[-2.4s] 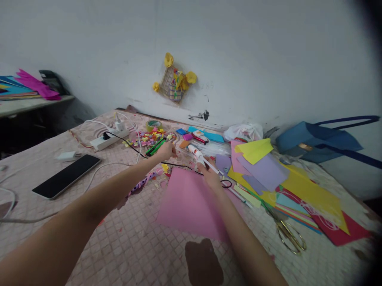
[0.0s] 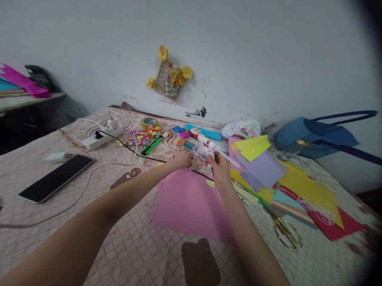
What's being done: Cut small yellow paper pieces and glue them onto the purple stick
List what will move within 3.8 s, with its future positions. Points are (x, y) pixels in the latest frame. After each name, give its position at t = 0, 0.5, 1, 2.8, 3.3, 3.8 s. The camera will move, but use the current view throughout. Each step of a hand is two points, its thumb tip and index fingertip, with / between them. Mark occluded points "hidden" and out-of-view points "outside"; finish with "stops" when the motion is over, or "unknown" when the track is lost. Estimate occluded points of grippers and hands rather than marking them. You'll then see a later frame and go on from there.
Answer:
left hand: (190, 164)/(192, 161) (202, 163)/(201, 159) (186, 149)/(184, 150) (185, 154)/(183, 153) (180, 158)/(178, 157) (185, 159)/(184, 158)

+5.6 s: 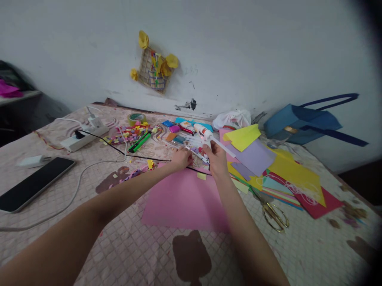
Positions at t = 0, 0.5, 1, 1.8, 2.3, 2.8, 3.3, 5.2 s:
white hot glue gun: (205, 134) (206, 134) (207, 133) (203, 134) (204, 136) (190, 143) (180, 151) (174, 152)
left hand: (193, 159)/(192, 159) (193, 158)/(191, 157) (191, 149)/(188, 150) (184, 150)/(183, 148) (193, 160)/(191, 157) (162, 145)/(162, 145) unknown

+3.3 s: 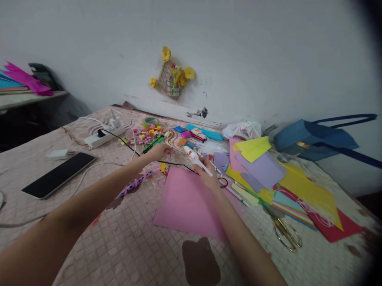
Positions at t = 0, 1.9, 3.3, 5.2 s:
right hand: (194, 165)/(196, 160) (201, 166)/(201, 159) (154, 158)/(153, 158) (182, 160)/(181, 171)

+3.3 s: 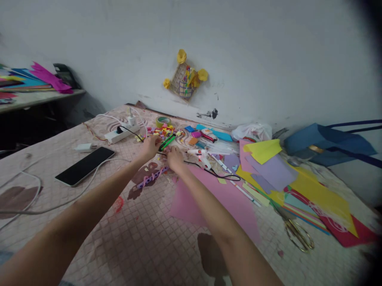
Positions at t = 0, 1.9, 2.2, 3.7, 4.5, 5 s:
left hand: (161, 145)/(164, 142) (175, 162)/(183, 162) (183, 168)/(188, 168) (193, 186)/(199, 185) (174, 175)/(173, 180) (184, 184)/(182, 186)
right hand: (168, 155)/(166, 155) (198, 157)/(197, 167) (190, 167)/(186, 168) (212, 173)/(208, 180) (176, 146)/(177, 154) (194, 178)/(189, 186)

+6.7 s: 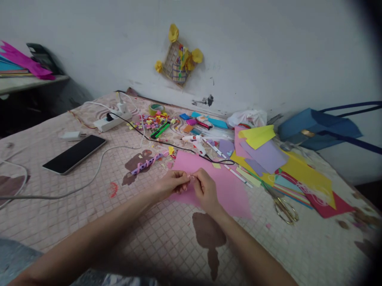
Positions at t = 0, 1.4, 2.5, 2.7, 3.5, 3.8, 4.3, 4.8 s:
left hand: (193, 177)/(187, 184) (190, 180)/(187, 188) (202, 190)/(197, 189) (196, 181)/(196, 184) (197, 171)/(187, 182) (198, 174)/(197, 175) (191, 170)/(189, 174) (196, 175)/(193, 177)
right hand: (193, 178)/(191, 185) (203, 190)/(204, 197) (204, 179)/(197, 186) (202, 181)/(193, 181) (235, 165)/(235, 169) (225, 168)/(222, 168) (218, 167)/(216, 169) (220, 164)/(217, 165)

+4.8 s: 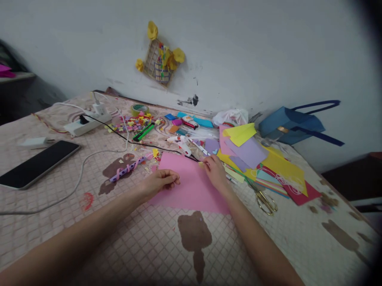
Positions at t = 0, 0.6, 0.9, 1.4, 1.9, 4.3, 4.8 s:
small pale yellow paper piece: (202, 164) hidden hidden hidden hidden (191, 179) (191, 179)
left hand: (179, 177)/(178, 179) (180, 180)/(180, 181) (181, 179)/(177, 185) (181, 182)/(177, 189) (180, 181)/(180, 189) (185, 181)/(182, 180) (186, 175)/(186, 176)
right hand: (205, 164)/(202, 164) (191, 175)/(187, 176) (182, 183)/(179, 181) (184, 183)/(179, 185) (185, 182)/(179, 181) unknown

